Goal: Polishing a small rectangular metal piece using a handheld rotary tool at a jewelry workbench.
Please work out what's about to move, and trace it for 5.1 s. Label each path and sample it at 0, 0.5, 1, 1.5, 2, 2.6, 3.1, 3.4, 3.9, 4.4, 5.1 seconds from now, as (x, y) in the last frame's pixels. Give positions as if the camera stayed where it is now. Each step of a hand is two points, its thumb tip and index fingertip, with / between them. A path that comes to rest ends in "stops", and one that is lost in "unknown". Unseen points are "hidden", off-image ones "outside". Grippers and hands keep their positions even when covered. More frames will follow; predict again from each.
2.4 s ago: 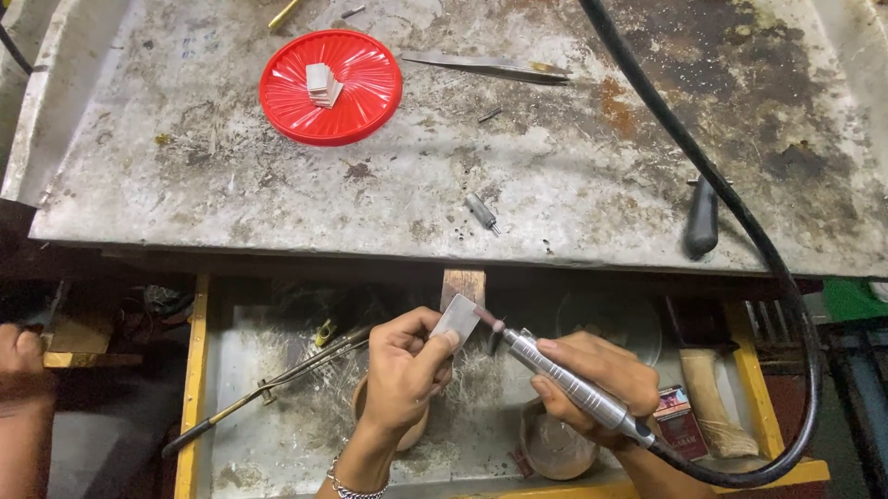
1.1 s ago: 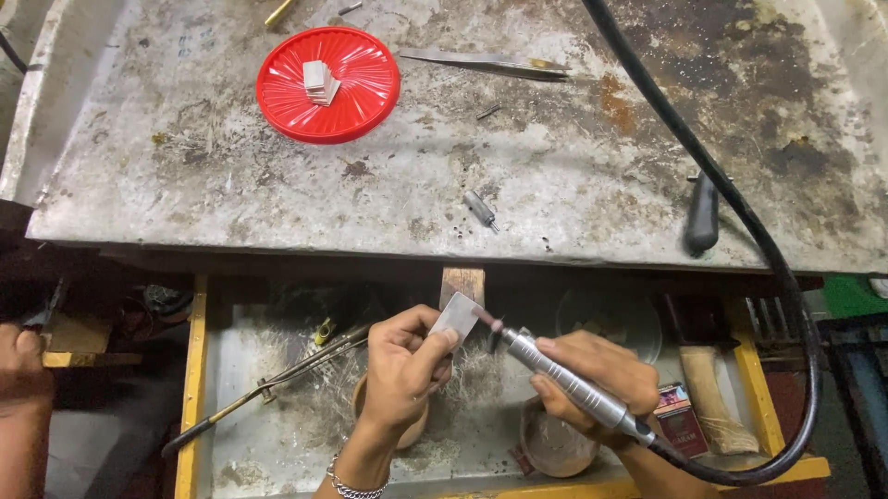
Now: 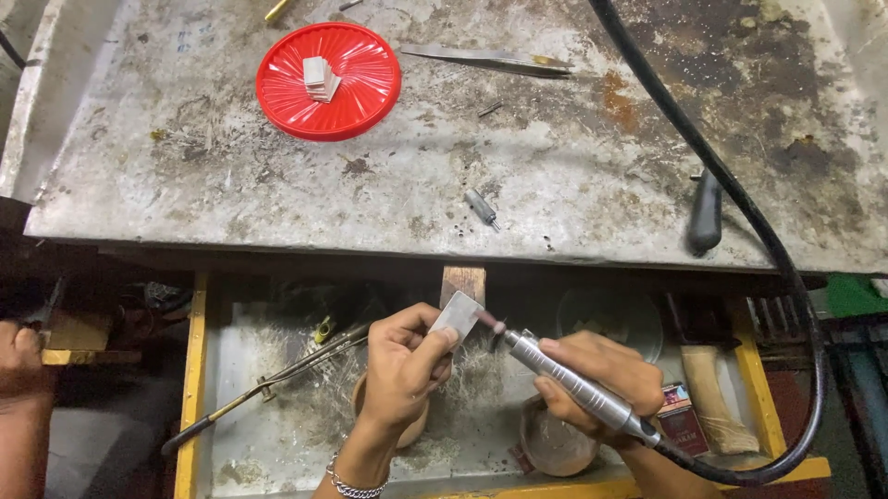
silver rotary tool handpiece with black flexible shaft: (576, 384) (574, 387) (574, 382) (567, 391) (568, 393) (563, 393) (570, 384) (602, 383) (567, 390) stops
right hand: (537, 376)/(544, 343) (541, 387)/(544, 352) (533, 373)/(542, 341) (526, 380)/(531, 349) (528, 384)/(535, 349) (521, 388)/(532, 353) (535, 377)/(542, 343) (565, 376)/(578, 344) (529, 386)/(541, 353) stops

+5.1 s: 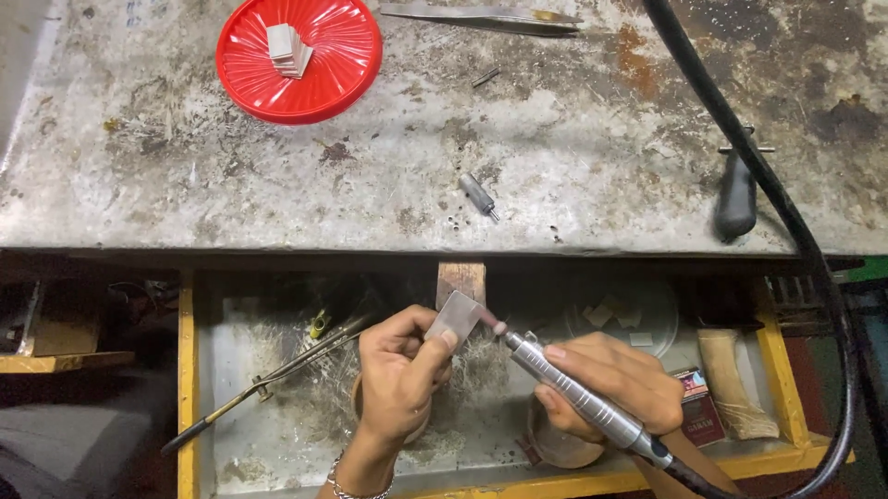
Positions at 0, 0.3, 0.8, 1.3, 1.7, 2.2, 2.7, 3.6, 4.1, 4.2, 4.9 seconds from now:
silver rotary tool handpiece with black flexible shaft: (583, 395) (581, 397) (581, 397) (578, 399) (604, 388) (585, 397) (583, 396) (583, 395) (585, 403) (578, 400) (579, 398)
right hand: (535, 390)/(552, 353) (532, 391)/(549, 354) (534, 395)/(549, 356) (532, 392)/(546, 358) (562, 394)/(556, 349) (534, 391)/(551, 354) (535, 392)/(551, 356) (541, 393)/(558, 352) (541, 394)/(560, 366) (531, 399)/(545, 363) (533, 395)/(551, 357)

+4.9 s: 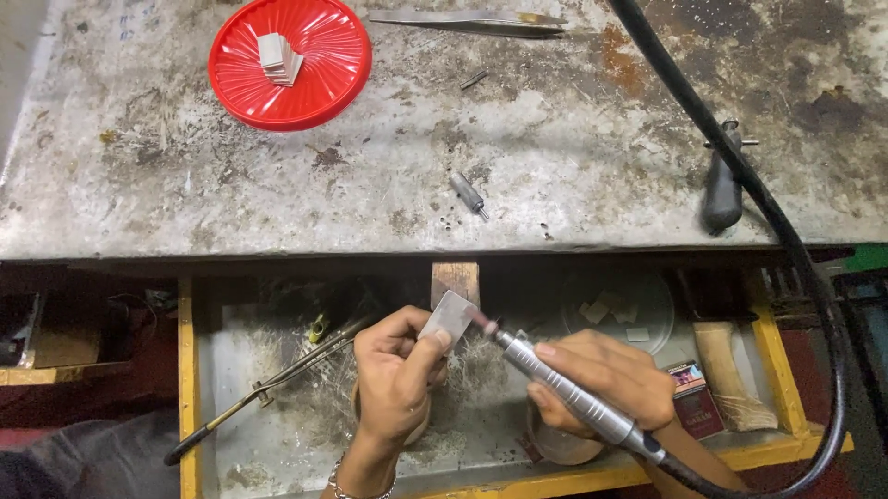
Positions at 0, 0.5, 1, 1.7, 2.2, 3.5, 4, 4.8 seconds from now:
silver rotary tool handpiece with black flexible shaft: (573, 392) (590, 387) (574, 393) stops
right hand: (528, 391)/(544, 352) (548, 384)/(563, 340) (526, 399)/(541, 350) (528, 394)/(541, 349) (524, 399)/(537, 353) (526, 394)/(537, 352) (532, 408)/(540, 355) (526, 396)/(539, 350)

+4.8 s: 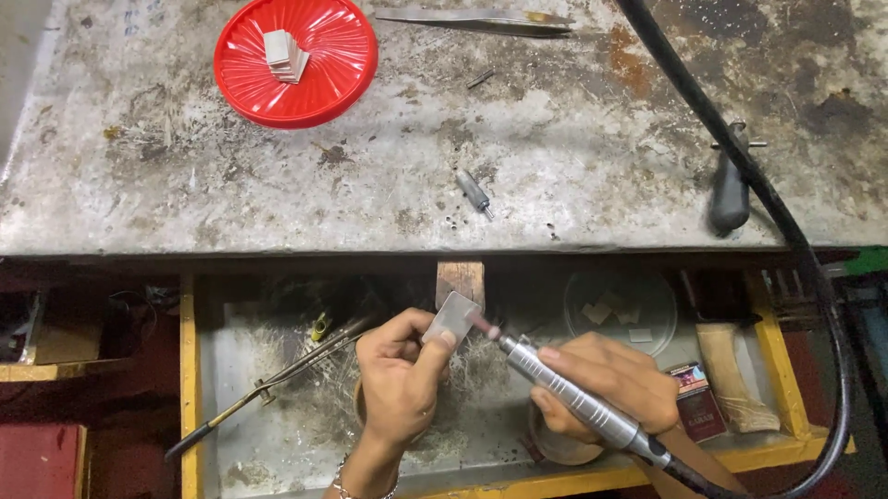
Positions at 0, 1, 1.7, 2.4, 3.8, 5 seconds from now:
silver rotary tool handpiece with black flexible shaft: (577, 396) (590, 393) (577, 395) (611, 390) (560, 417) (581, 381)
left hand: (447, 331)/(452, 349) (448, 332)/(451, 350) (448, 332)/(451, 350) (442, 331)/(436, 357) (453, 336)/(475, 352) (455, 324)/(456, 354)
right hand: (533, 397)/(547, 351) (541, 385)/(560, 348) (533, 408)/(523, 373) (576, 395)/(598, 363) (516, 408)/(529, 379) (545, 375)/(554, 353)

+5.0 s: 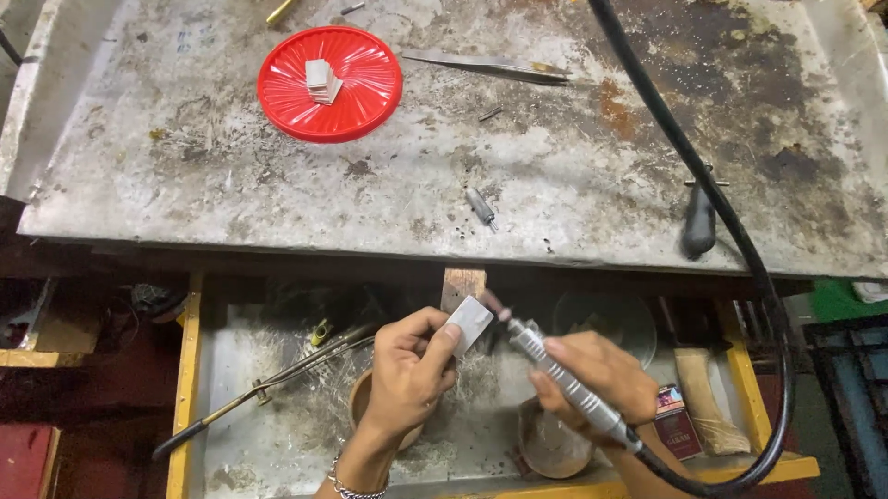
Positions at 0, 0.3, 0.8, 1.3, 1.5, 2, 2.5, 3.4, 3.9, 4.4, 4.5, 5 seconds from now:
silver rotary tool handpiece with black flexible shaft: (570, 381) (564, 375) (569, 377) (562, 399) (559, 386) (575, 386) (578, 394) (575, 387) (566, 393) (542, 397) (554, 384) (559, 379)
right hand: (536, 378)/(548, 351) (531, 374)/(538, 339) (541, 369)/(552, 346) (529, 387)/(544, 367) (530, 384)/(544, 357) (540, 387)/(554, 353) (543, 389)/(561, 365) (543, 381)/(557, 354) (532, 388)/(548, 367) (502, 388)/(513, 364) (522, 376)/(534, 351) (523, 374)/(537, 344)

